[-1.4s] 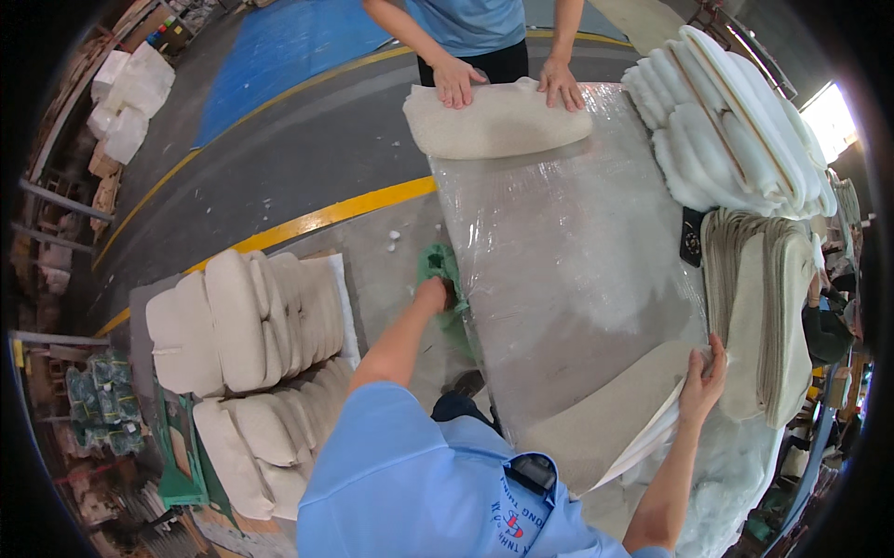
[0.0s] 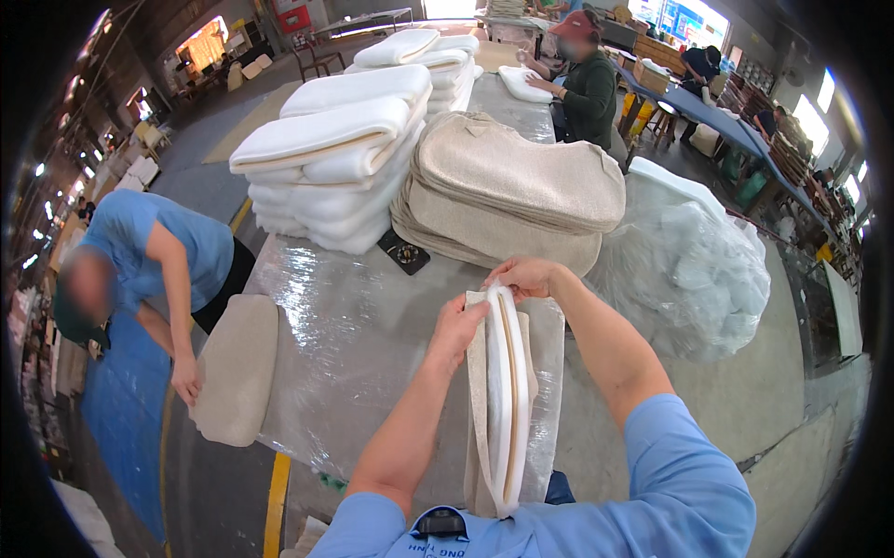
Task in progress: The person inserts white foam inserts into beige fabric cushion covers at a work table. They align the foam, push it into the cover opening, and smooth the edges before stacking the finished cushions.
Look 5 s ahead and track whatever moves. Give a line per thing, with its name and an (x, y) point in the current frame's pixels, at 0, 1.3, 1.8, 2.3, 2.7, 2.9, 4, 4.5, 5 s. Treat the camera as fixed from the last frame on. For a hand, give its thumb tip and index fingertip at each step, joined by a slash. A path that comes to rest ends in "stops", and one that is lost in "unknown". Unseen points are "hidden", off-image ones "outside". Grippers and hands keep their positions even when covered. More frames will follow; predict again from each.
beige fabric cushion cover: (478, 398) (507, 386) (488, 410) (450, 337) (488, 363) (494, 363) (475, 331) (482, 354) (473, 329)
white foam insert: (507, 398) (483, 400) (467, 406) (464, 375) (468, 366) (473, 366) (492, 379) (495, 425) (491, 383)
left hand: (487, 300)/(490, 298) (442, 291)/(444, 300) (431, 292)/(436, 302) (433, 316)/(441, 317) (454, 307)/(448, 309) (460, 305)/(452, 311) (466, 280)/(479, 310) (474, 351)/(495, 365) (457, 266)/(477, 301)
right hand: (483, 281)/(481, 287) (449, 274)/(452, 286) (452, 291)/(449, 297) (454, 310)/(453, 310) (460, 299)/(452, 294) (464, 302)/(453, 294) (486, 346)/(479, 338) (491, 336)/(487, 334) (485, 342)/(480, 337)

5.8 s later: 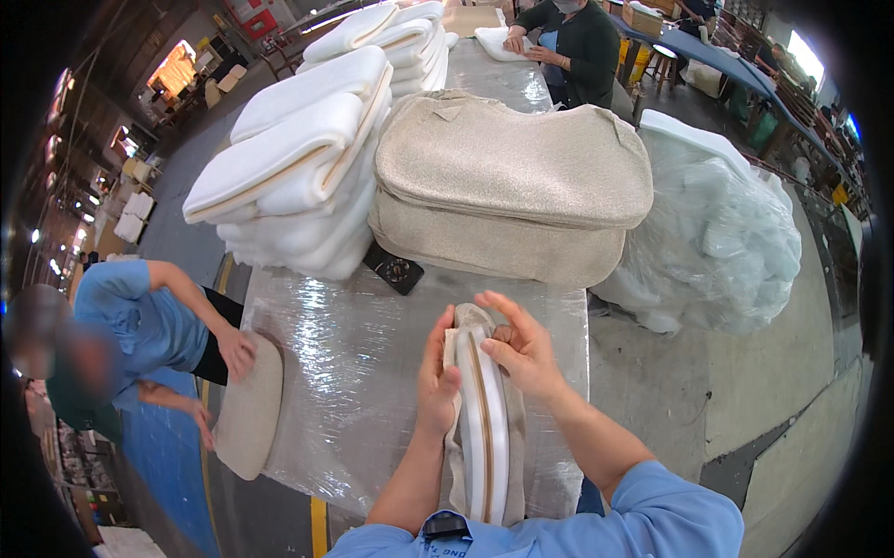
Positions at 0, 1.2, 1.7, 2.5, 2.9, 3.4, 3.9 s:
beige fabric cushion cover: (511, 418) (485, 417) (478, 410) (505, 443) (504, 437) (541, 409) (486, 405)
white foam insert: (483, 425) (515, 428) (515, 427) (523, 436) (526, 435) (521, 428) (519, 443)
left hand: (452, 360)/(454, 315) (431, 290)/(446, 276) (457, 275)/(470, 262) (480, 339)/(480, 322) (486, 361)/(493, 352) (497, 351)/(490, 347) (466, 340)/(495, 342)
right hand: (486, 341)/(480, 308) (475, 239)/(447, 253) (500, 279)/(474, 250) (496, 327)/(493, 328) (505, 348)/(503, 348) (497, 344)/(483, 334) (497, 358)/(494, 358)

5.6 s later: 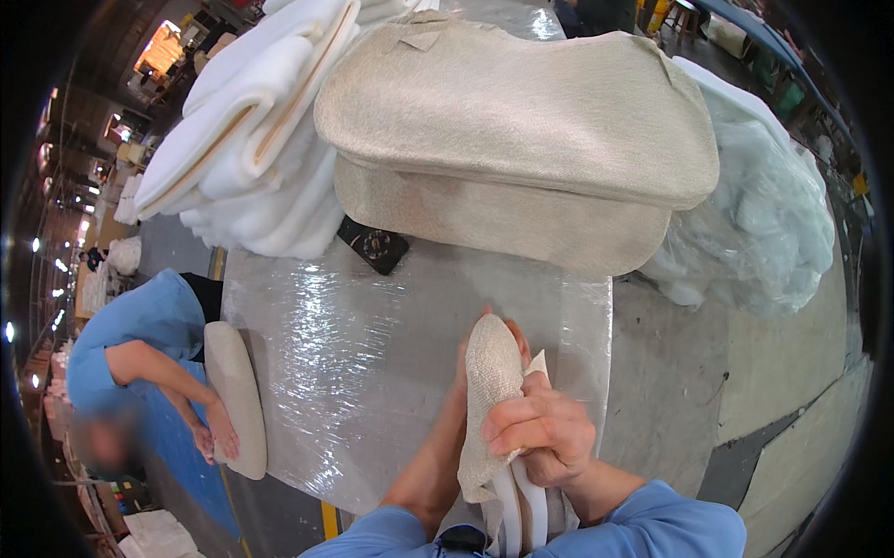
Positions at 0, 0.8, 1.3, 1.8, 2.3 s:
beige fabric cushion cover: (489, 398) (473, 452) (494, 498) (535, 500) (528, 492)
white foam insert: (520, 502) (510, 493) (498, 473) (502, 490) (495, 494)
left hand: (489, 317)/(513, 350) (444, 315)/(481, 317) (338, 427)/(355, 419) outside/(442, 536) outside/(442, 533)
right hand: (503, 439)/(496, 442) (503, 438)/(486, 425) (640, 483)/(609, 464) (629, 337)/(579, 351) (595, 344)/(555, 369)

